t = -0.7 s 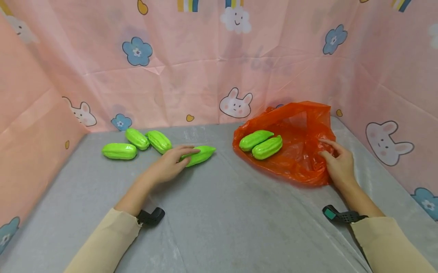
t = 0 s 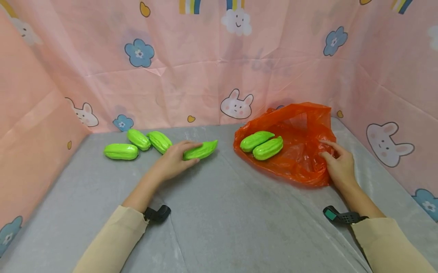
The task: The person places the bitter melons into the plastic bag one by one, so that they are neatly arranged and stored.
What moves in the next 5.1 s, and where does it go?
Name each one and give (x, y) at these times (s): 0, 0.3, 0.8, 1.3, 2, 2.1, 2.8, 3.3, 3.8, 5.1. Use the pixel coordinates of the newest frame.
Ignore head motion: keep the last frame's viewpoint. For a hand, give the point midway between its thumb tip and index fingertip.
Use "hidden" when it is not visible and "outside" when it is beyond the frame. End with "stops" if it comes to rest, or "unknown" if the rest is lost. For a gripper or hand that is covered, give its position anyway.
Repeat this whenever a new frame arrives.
green bitter melon: (201, 151) (210, 147) (244, 147) (275, 146) (280, 154) stops
left hand: (208, 152) (217, 147) (252, 146) (281, 146) (288, 154) (288, 155) (284, 155) (284, 152) (286, 150) (211, 124)

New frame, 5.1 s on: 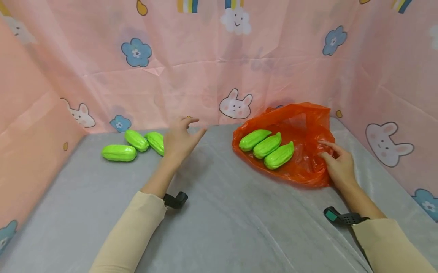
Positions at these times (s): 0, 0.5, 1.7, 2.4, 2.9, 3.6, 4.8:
green bitter melon: (157, 143) hidden (161, 145) (169, 142) (182, 145) (179, 144) (186, 138)
left hand: (210, 124) (185, 119) (168, 133) (177, 133) (189, 137) (190, 135) (193, 134)

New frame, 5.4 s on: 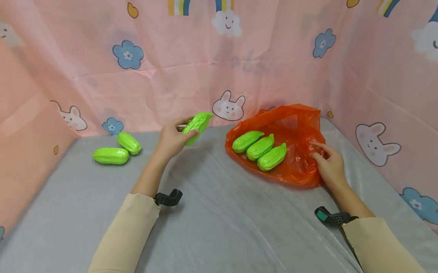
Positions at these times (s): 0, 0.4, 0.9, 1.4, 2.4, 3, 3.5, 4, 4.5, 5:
green bitter melon: (196, 127) (215, 127) (242, 126) (266, 131) (274, 139) (273, 140) (273, 143) stops
left hand: (204, 124) (221, 123) (248, 123) (273, 128) (281, 135) (281, 137) (281, 138) (281, 138) (279, 135) (264, 132)

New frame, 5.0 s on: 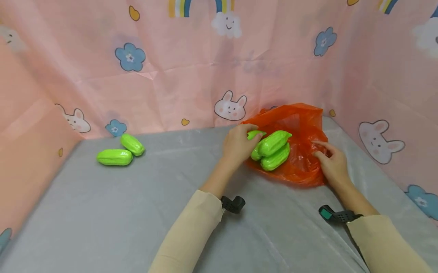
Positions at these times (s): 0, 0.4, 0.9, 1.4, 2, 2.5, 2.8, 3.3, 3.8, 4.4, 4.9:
green bitter melon: (133, 144) (133, 144) (133, 144) (133, 144) (133, 144) (133, 144) (134, 145) (143, 143) (164, 137) (186, 132) (207, 127)
left hand: (266, 131) (247, 128) (214, 123) (177, 123) (145, 126) (140, 132) (142, 133) (151, 132) (171, 129) (194, 126) (215, 120)

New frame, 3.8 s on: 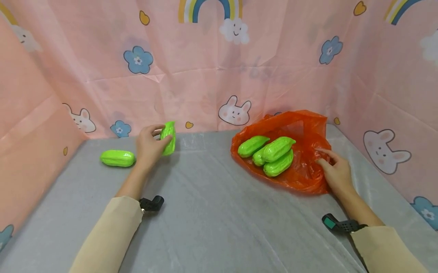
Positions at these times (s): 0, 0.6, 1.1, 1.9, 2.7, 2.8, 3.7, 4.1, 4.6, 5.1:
green bitter melon: (168, 139) (191, 134) (212, 129) (248, 124) (257, 136) (257, 137) (260, 142) stops
left hand: (175, 131) (199, 128) (219, 123) (256, 117) (266, 131) (266, 131) (270, 136) (272, 136) (269, 131) (260, 125)

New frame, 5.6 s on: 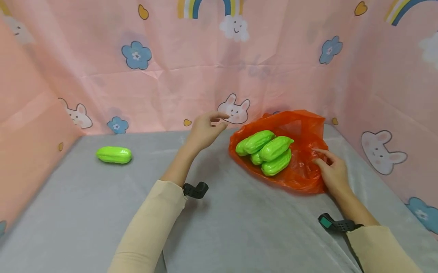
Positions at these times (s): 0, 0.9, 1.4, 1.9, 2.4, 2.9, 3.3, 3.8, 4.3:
green bitter melon: (114, 155) (114, 155) (114, 155) (114, 155) (114, 157) (116, 155) (124, 146) (142, 131) (160, 124)
left hand: (234, 121) (176, 127) (143, 136) (118, 140) (119, 140) (123, 143) (130, 134) (148, 119) (165, 113)

